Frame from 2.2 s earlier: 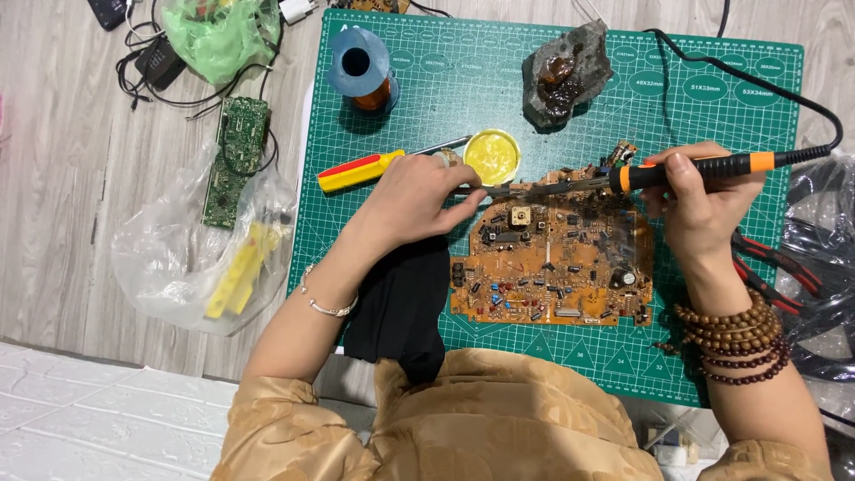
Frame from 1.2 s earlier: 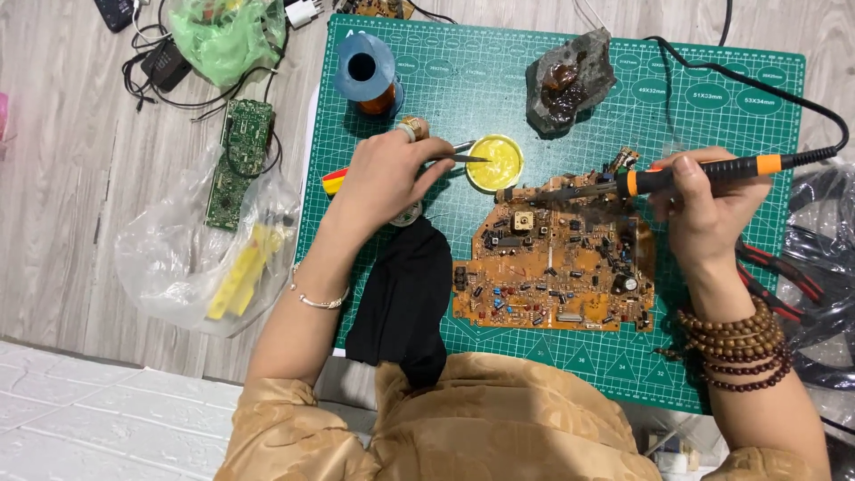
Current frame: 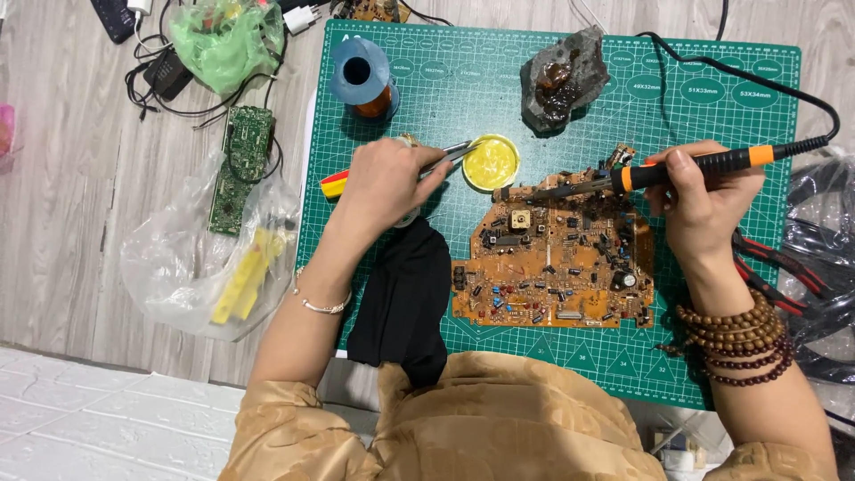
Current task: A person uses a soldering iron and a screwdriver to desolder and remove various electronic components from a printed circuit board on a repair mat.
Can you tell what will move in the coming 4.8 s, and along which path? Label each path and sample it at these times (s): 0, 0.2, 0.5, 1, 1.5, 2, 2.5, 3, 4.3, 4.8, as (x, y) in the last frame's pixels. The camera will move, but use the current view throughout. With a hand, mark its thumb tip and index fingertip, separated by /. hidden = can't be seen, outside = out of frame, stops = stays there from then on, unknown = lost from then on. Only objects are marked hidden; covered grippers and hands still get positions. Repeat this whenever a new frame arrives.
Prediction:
black and orange soldering iron: (647, 175) (646, 176) (644, 176) (643, 175) (637, 176) (635, 180) (639, 178) (642, 171) (670, 161) (668, 157)
metal tweezers: (445, 160) (447, 162) (455, 162) (454, 160) (459, 157) (460, 162) (465, 159) (468, 157) (458, 151) (462, 152)
left hand: (440, 162)/(435, 153) (446, 163)/(439, 160) (450, 167)/(441, 164) (449, 164)/(443, 159) (453, 171)/(453, 159) (452, 169)/(457, 160) (455, 166)/(460, 158) (462, 163)/(470, 154) (447, 157)/(443, 150) (452, 161)/(447, 150)
right hand: (673, 153)/(663, 164) (673, 153)/(662, 165) (670, 155)/(661, 166) (670, 155)/(661, 166) (665, 151)/(654, 161) (655, 157)/(639, 168) (661, 155)/(643, 166) (670, 147)/(659, 157) (703, 135)/(690, 151) (700, 135)/(684, 145)

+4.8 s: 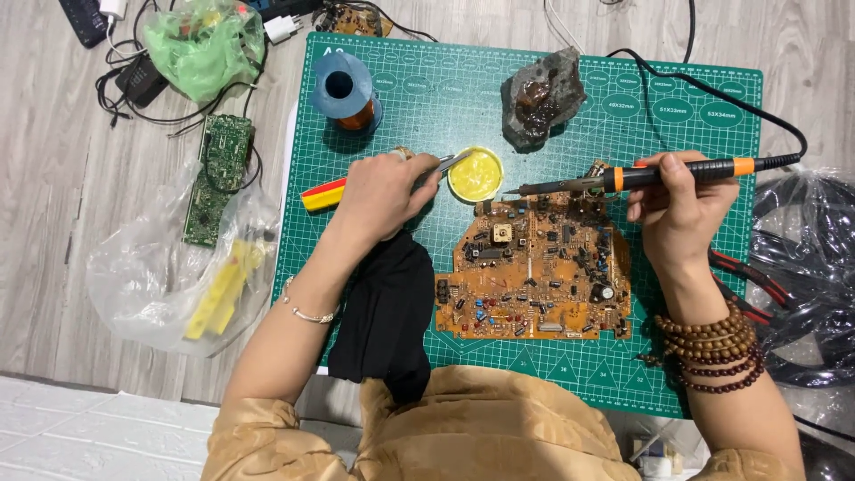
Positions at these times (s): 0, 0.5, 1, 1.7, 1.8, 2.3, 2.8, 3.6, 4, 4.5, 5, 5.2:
metal tweezers: (444, 166) (446, 167) (436, 165) (440, 165) (440, 166) (435, 162) (431, 165) (423, 163) (420, 167) (418, 164) (425, 168) (426, 166)
left hand: (434, 174)/(429, 163) (435, 174)/(433, 161) (429, 178)/(428, 166) (431, 176)/(429, 165) (430, 175)/(428, 166) (429, 171)/(427, 160) (421, 170)/(422, 164) (415, 167)/(417, 159) (416, 173)/(414, 163) (416, 171)/(407, 161) (421, 174)/(414, 166) (418, 171)/(413, 157)
right hand: (667, 156)/(653, 165) (663, 158)/(650, 166) (655, 156)/(632, 167) (656, 156)/(629, 166) (656, 157)/(629, 167) (654, 155)/(628, 164) (661, 156)/(633, 165) stops

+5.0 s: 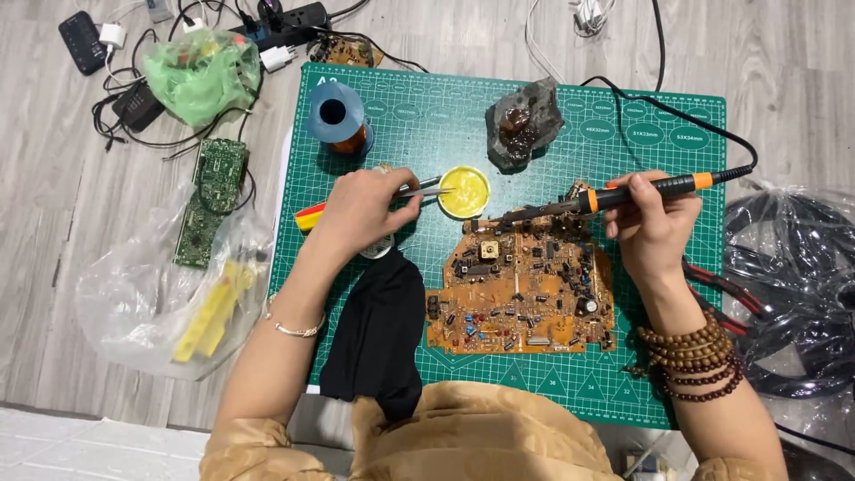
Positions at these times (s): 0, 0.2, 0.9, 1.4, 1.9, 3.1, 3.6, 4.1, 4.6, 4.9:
black and orange soldering iron: (609, 198) (608, 196) (609, 197) (608, 198) (608, 200) (597, 220) stops
metal tweezers: (421, 192) (421, 190) (421, 199) (422, 206) (431, 204) (449, 230) (450, 231) (450, 232) (447, 230) (444, 227)
left hand: (417, 198)/(410, 191) (414, 196)/(409, 182) (411, 204)/(410, 191) (415, 210)/(410, 198) (427, 208)/(423, 198) (446, 234)/(443, 229) (446, 236)/(440, 232) (445, 236)/(440, 232) (442, 234)/(438, 229) (438, 229)/(434, 224)
right hand: (639, 172)/(617, 184) (634, 176)/(621, 184) (635, 176)/(622, 184) (633, 177)/(620, 185) (631, 179)/(620, 187) (621, 208)/(610, 210) stops

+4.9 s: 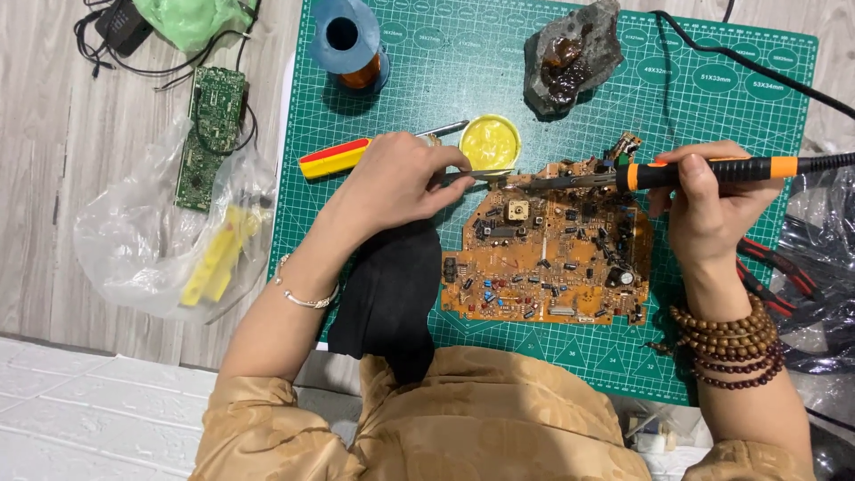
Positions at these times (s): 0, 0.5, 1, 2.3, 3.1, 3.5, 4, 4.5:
black and orange soldering iron: (653, 175) (654, 175) (655, 177) (654, 173) (648, 154) (649, 157) (657, 160) (657, 166)
metal tweezers: (470, 174) (471, 178) (471, 178) (473, 184) (451, 159) (465, 155) (458, 137) (451, 125)
left hand: (463, 176)/(458, 170) (464, 179)/(459, 173) (462, 180)/(458, 173) (464, 185)/(460, 177) (448, 168)/(451, 151) (453, 158)/(450, 148) (447, 146)/(444, 138) (444, 133)/(439, 114)
right hand: (689, 159)/(673, 164) (691, 157)/(674, 163) (693, 158)/(675, 166) (692, 153)/(672, 162) (682, 134)/(684, 144) (680, 134)/(664, 147) (688, 135)/(673, 146) (691, 139)/(674, 157)

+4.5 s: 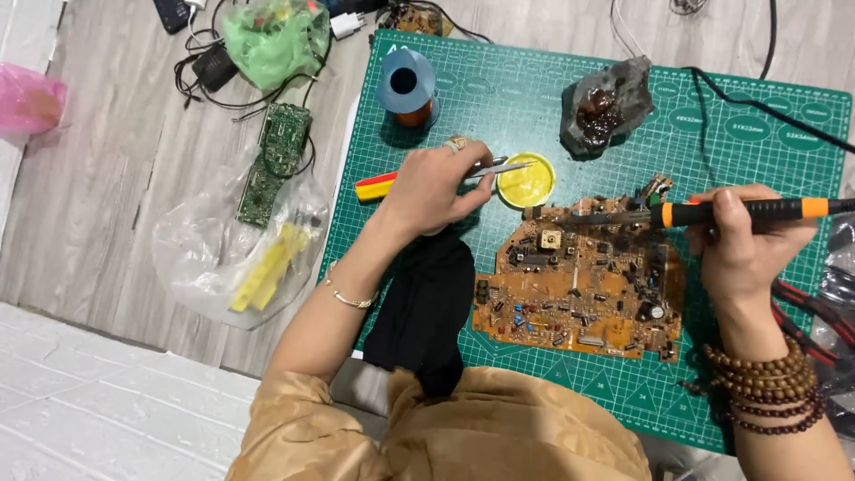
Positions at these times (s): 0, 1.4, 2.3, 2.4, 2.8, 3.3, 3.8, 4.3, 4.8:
black and orange soldering iron: (688, 214) (715, 207) (718, 204) (720, 205) (712, 202) (701, 204) (698, 204) (686, 199) (686, 197)
metal tweezers: (493, 170) (506, 215) (508, 218) (506, 216) (506, 214) (507, 215) (499, 203) (492, 180) (499, 192)
left hand: (486, 176)/(483, 160) (499, 219)/(495, 209) (498, 224)/(494, 212) (497, 224)/(492, 212) (500, 221)/(495, 209) (502, 221)/(497, 209) (493, 207)/(486, 198) (486, 183)/(483, 181) (489, 194)/(484, 192)
right hand: (720, 189)/(705, 206) (763, 183)/(749, 196) (760, 178)/(746, 200) (763, 180)/(746, 202) (753, 177)/(737, 197) (740, 178)/(722, 198) (734, 179)/(719, 196) (723, 181)/(707, 189) (719, 175)/(703, 184)

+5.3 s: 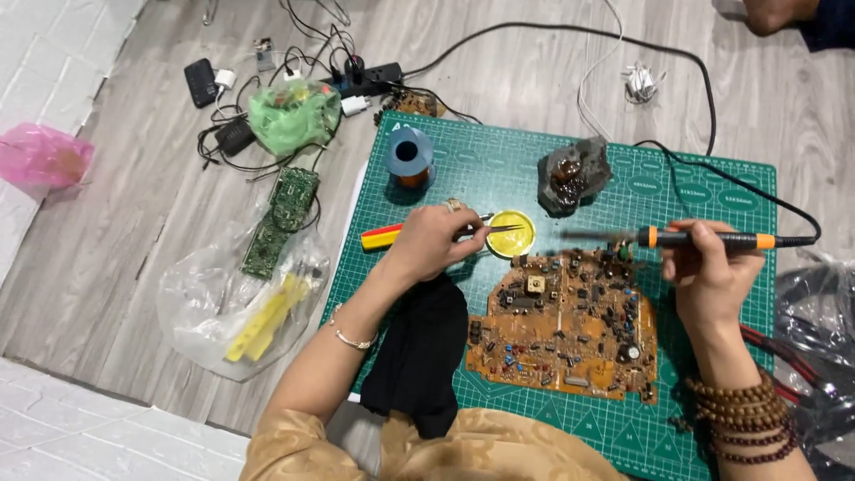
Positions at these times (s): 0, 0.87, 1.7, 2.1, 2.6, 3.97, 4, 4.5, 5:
black and orange soldering iron: (669, 238) (681, 216) (684, 214) (683, 215) (683, 215) (699, 228) (696, 232) (665, 252) (669, 252)
metal tweezers: (489, 228) (490, 231) (492, 232) (492, 233) (491, 234) (495, 244) (495, 245) (500, 258) (499, 260)
left hand: (482, 231)/(473, 232) (486, 231)/(474, 229) (487, 234)/(475, 231) (487, 234)/(475, 231) (487, 235)/(475, 231) (488, 245)/(480, 240) (488, 247)/(481, 242) (496, 259)/(486, 253) (497, 264)/(487, 259)
right hand: (695, 224)/(679, 226) (706, 208)/(694, 206) (713, 207)/(697, 205) (710, 208)/(697, 205) (712, 208)/(696, 205) (739, 213)/(709, 225) (735, 215)/(706, 228) (698, 230)/(689, 249) (705, 228)/(692, 248)

